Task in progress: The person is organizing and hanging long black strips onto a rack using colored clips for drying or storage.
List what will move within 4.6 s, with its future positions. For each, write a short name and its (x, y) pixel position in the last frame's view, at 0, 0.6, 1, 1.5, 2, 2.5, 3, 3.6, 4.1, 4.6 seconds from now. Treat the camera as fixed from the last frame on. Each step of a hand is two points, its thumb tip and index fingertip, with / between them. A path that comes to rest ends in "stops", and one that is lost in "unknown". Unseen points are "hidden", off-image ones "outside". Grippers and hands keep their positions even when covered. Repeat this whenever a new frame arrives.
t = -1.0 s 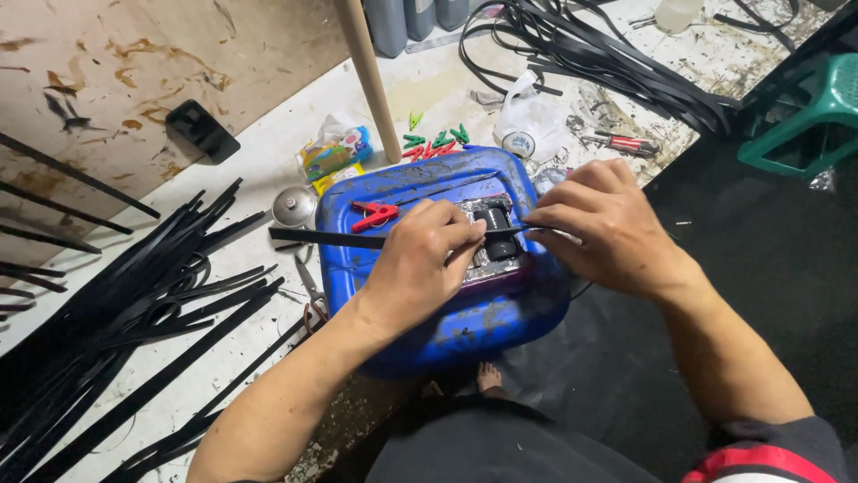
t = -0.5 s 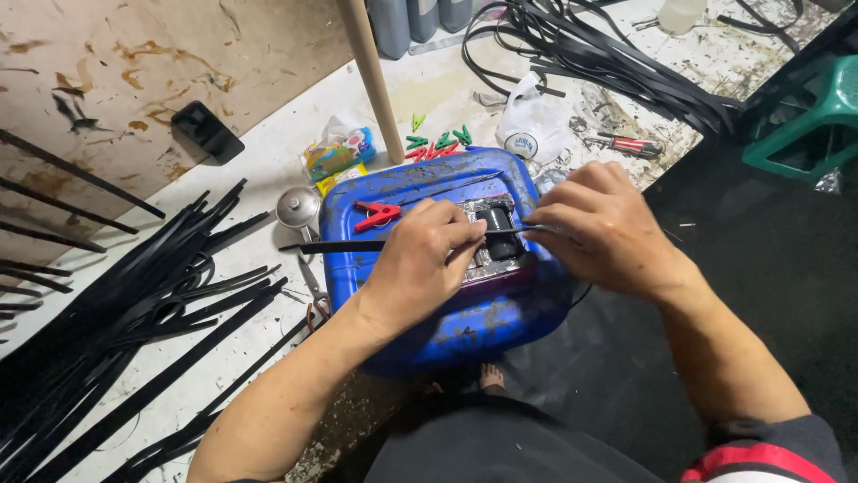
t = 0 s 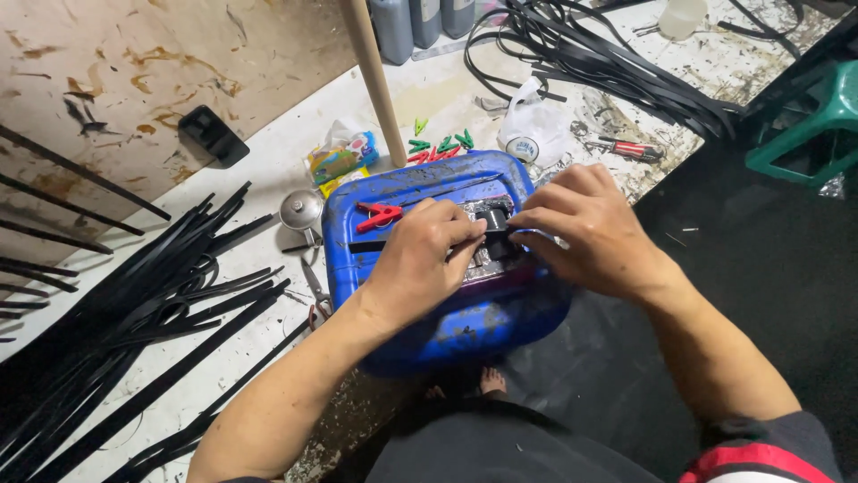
long black strip: (497, 232) (499, 233) (501, 232) (543, 226) (556, 221) (563, 265) (530, 414) outside outside outside
left hand: (478, 235)/(483, 237) (479, 235)/(486, 236) (472, 240)/(492, 232) (515, 269)/(528, 219) (532, 268)/(543, 209) (533, 291)/(520, 287) (512, 422)/(519, 446) outside outside outside
right hand: (516, 230)/(524, 225) (516, 227)/(524, 228) (516, 222)/(526, 226) (556, 218)/(569, 223) (568, 220)/(583, 221) (594, 276)/(606, 279) (542, 426)/(565, 420) outside outside outside

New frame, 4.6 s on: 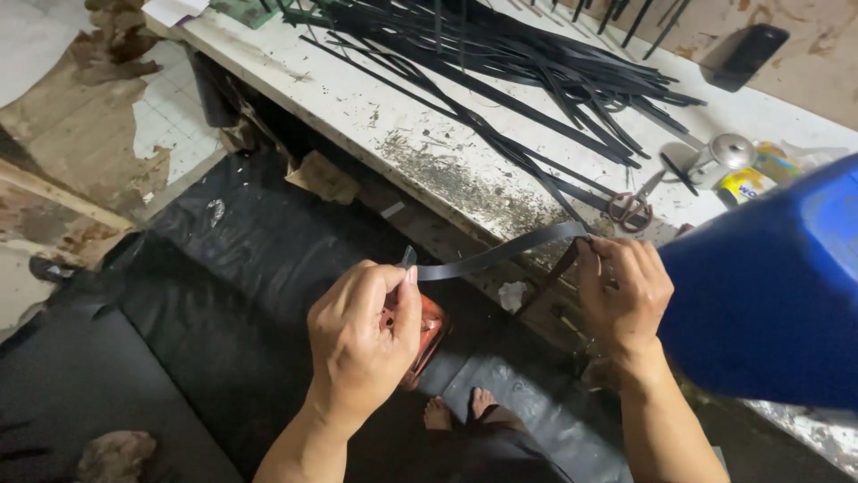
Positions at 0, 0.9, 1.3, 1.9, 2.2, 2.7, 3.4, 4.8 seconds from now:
long black strip: (536, 239) (463, 127) (441, 99) (426, 70) outside outside hidden hidden
left hand: (407, 271)/(399, 297) (368, 194)/(368, 210) (336, 150)/(336, 169) (310, 55)/(306, 72) outside unknown
right hand: (584, 242)/(592, 250) (490, 136)/(496, 141) (476, 121)/(483, 127) (472, 113)/(479, 121) (405, 8)/(421, 17) outside unknown

